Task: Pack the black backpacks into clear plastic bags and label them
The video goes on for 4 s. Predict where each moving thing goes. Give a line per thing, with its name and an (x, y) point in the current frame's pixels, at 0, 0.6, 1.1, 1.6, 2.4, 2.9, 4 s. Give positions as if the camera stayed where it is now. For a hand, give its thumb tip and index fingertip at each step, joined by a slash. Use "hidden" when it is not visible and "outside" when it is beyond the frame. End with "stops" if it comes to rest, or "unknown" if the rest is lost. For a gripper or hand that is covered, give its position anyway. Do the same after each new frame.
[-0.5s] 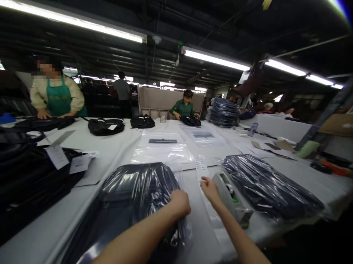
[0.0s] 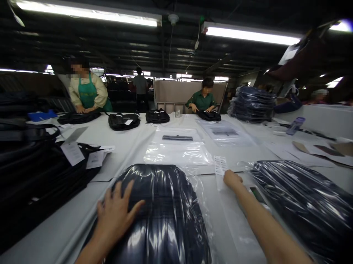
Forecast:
black backpack in clear plastic: (154, 219) (151, 179) (151, 179) (151, 179) (151, 179) (151, 179) (150, 207)
strip of barcode labels: (222, 175) (219, 169) (223, 158) (225, 161) (219, 164) (215, 173) (215, 173)
small barcode sticker: hidden hidden hidden (230, 160) (230, 153) (217, 162) (154, 183)
left hand: (147, 205)/(140, 188) (204, 165)/(197, 164) (225, 165)/(224, 159) (223, 160)/(225, 162) (221, 158)/(220, 158) (192, 162)/(196, 157) (162, 232)/(169, 204)
right hand: (223, 175)/(226, 174) (225, 166)/(228, 164) (228, 164)/(231, 159) (230, 161)/(229, 159) (235, 153)/(234, 152) (219, 163)/(222, 163) (156, 181)/(157, 182)

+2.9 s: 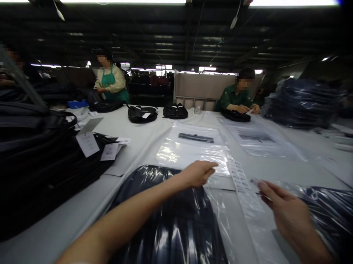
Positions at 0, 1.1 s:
black backpack in clear plastic: (165, 224) (148, 216)
small barcode sticker: (255, 182) (164, 190)
left hand: (216, 176)/(221, 169) outside/(181, 228)
right hand: (259, 185)/(261, 184) (166, 189)/(168, 190)

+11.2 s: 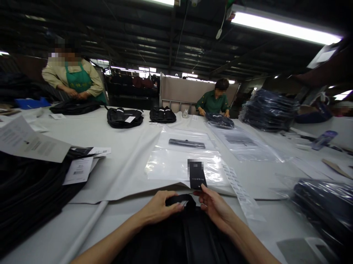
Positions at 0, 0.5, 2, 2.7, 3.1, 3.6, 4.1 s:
black backpack with hang tag: (179, 236) (176, 237) (186, 244) (181, 248) (184, 258) outside outside
left hand: (183, 207)/(181, 205) (178, 195)/(168, 204) (175, 216)/(174, 220) (183, 243)/(184, 240) (186, 241)/(188, 239) outside/(194, 262) unknown
right hand: (202, 185)/(198, 189) (183, 205)/(181, 202) (202, 198)/(208, 209) (212, 228)/(200, 225) (199, 252)/(206, 218) outside/(209, 263) outside

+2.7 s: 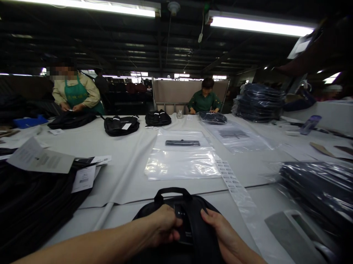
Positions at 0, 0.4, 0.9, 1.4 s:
black backpack with hang tag: (179, 233) (185, 244) outside outside
left hand: (180, 228)/(180, 225) (184, 228)/(186, 225) outside/(191, 243) outside
right hand: (201, 211)/(192, 212) (195, 235)/(200, 207) (212, 261)/(202, 241) outside

